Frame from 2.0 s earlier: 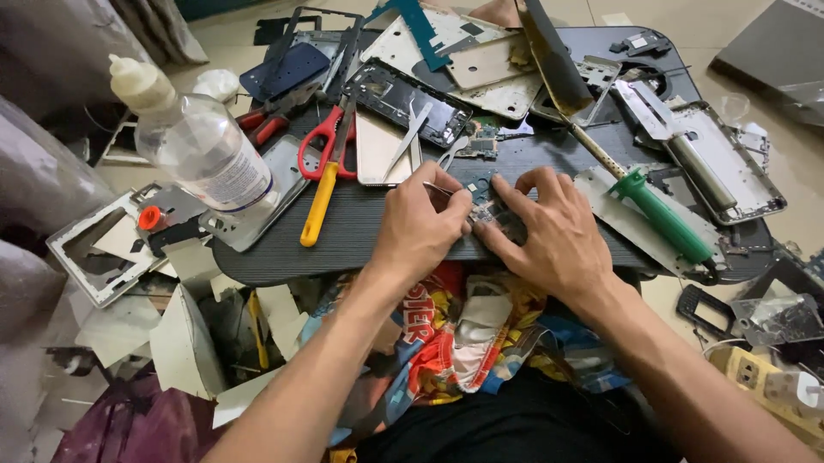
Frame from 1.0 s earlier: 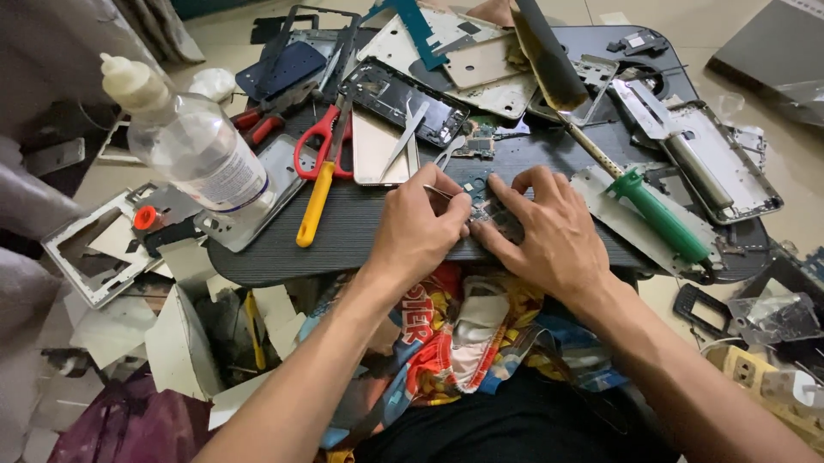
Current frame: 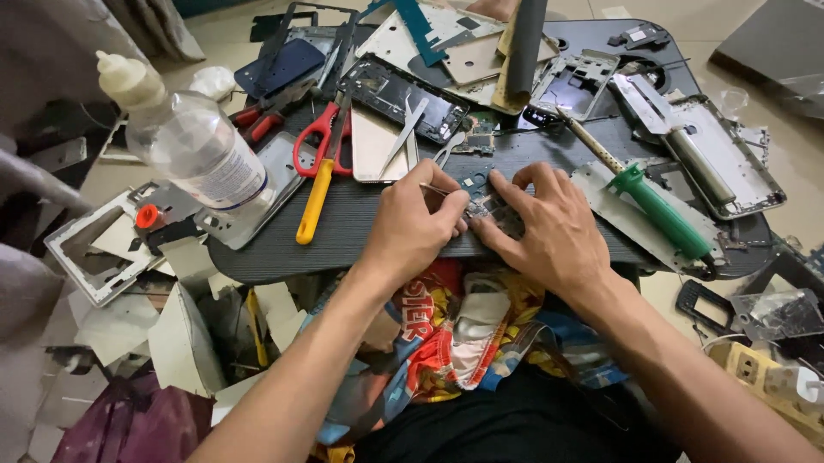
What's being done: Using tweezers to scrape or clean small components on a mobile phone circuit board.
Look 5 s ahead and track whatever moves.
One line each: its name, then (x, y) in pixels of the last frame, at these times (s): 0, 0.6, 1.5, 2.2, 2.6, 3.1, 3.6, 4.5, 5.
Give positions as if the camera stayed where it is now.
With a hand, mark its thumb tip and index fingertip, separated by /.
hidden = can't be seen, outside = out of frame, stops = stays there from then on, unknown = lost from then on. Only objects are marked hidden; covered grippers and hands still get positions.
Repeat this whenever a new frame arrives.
phone circuit board: (493, 207) (497, 209) (512, 197) (503, 199) (505, 199) (507, 201) (493, 202) (498, 201) (487, 202)
thin metal tweezers: (443, 193) (457, 208) (461, 176) (455, 180) (459, 181) (469, 184) (451, 175) (476, 182) (446, 175)
left hand: (463, 194)/(460, 196) (478, 206)/(470, 208) (487, 179)/(479, 179) (476, 181)/(475, 181) (477, 184)/(476, 182) (492, 185)/(486, 191) (475, 180)/(470, 178) (495, 198)/(497, 201) (474, 183)/(464, 179)
right hand: (481, 224)/(493, 181) (480, 223)/(499, 179) (495, 211)/(513, 169) (487, 217)/(503, 176) (486, 216)/(504, 176) (486, 211)/(505, 177) (500, 203)/(507, 167) (502, 205)/(501, 172) (495, 202)/(500, 168)

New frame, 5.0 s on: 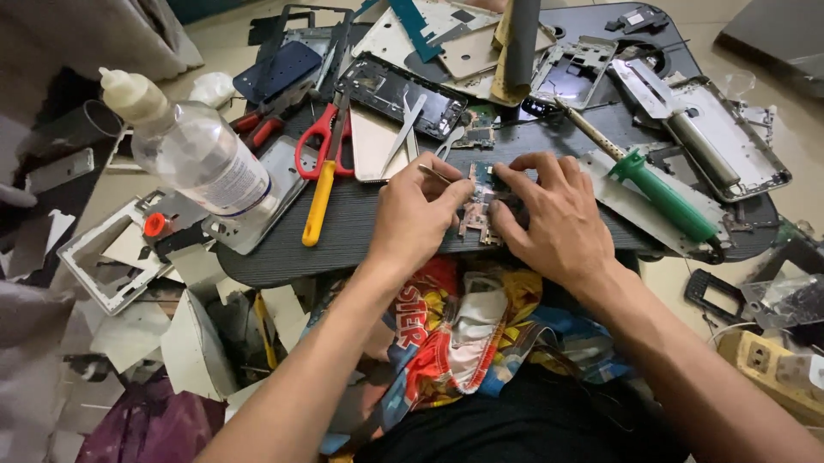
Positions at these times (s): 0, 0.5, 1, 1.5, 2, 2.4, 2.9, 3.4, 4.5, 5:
phone circuit board: (485, 203) (485, 203) (485, 203) (498, 210) stops
thin metal tweezers: (443, 179) (456, 172) (452, 185) (451, 200) (460, 205) (471, 202) (473, 202) hidden (478, 204) (478, 203)
left hand: (471, 186)/(461, 182) (477, 181)/(476, 179) (468, 186)/(475, 190) (448, 206)/(453, 208) (474, 195)/(467, 222) (474, 192)/(465, 225) (479, 194)/(464, 225) (489, 213)/(474, 228) (487, 199)/(470, 227) (490, 204)/(473, 232)
right hand: (494, 203)/(498, 168) (495, 201)/(495, 167) (494, 202)/(497, 167) (503, 193)/(519, 169) (518, 182)/(523, 172) (519, 184)/(516, 165) stops

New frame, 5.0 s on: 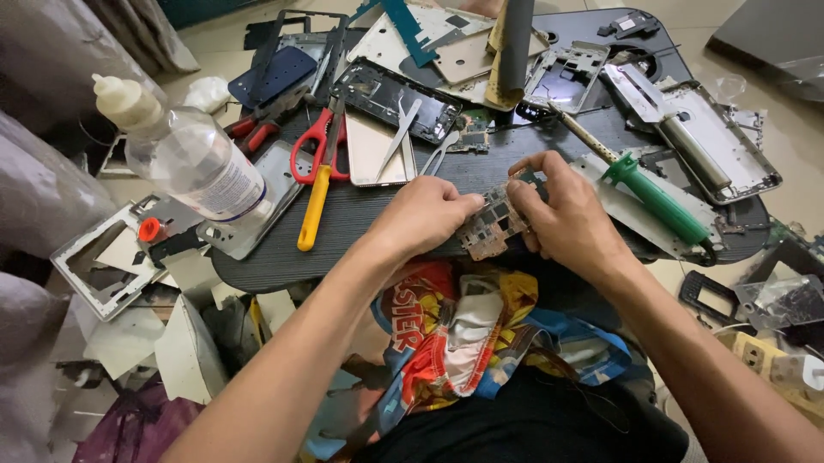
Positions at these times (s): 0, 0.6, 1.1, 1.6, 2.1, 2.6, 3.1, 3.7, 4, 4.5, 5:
thin metal tweezers: (472, 208) (467, 207) (468, 207) (459, 195) (457, 206) (474, 206) (466, 200) (466, 206) (479, 207) (487, 207) (489, 200)
left hand: (485, 209)/(468, 237) (486, 211)/(472, 230) (487, 200)/(468, 220) (479, 192)/(464, 208) (475, 196)/(469, 215) (475, 193)/(463, 232) (477, 208)/(466, 221) (469, 212)/(459, 217) (481, 212)/(468, 223) (481, 209)/(470, 218) (485, 203)/(474, 224)

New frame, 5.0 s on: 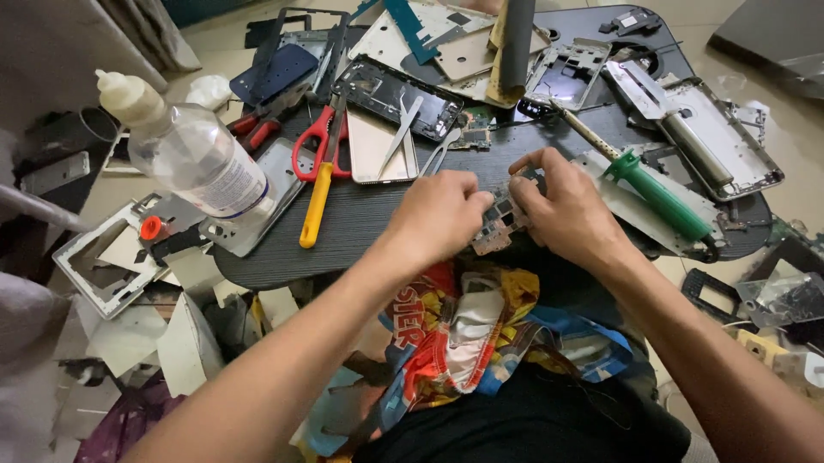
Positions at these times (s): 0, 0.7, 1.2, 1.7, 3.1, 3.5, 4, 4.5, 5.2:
phone circuit board: (503, 213) (502, 213) (508, 214) (502, 214) (506, 213) (504, 213) (504, 214) (509, 205) (490, 185)
thin metal tweezers: (491, 197) (480, 193) hidden hidden (490, 198) (491, 203) (486, 199) (466, 199) (403, 129)
left hand: (487, 199)/(476, 221) (483, 202)/(469, 213) (487, 208)/(487, 209) (483, 209)/(476, 211) (492, 206)/(475, 214) (486, 206)/(477, 220) (486, 206)/(472, 217) (488, 200)/(477, 213) (405, 158)/(396, 154)
right hand: (523, 178)/(517, 168) (517, 180)/(513, 171) (523, 179)/(516, 170) (513, 182)/(509, 175) (518, 178)/(514, 168) (519, 175)/(514, 166) (518, 181)/(515, 169) (530, 172)/(524, 163) (497, 176)/(533, 161)

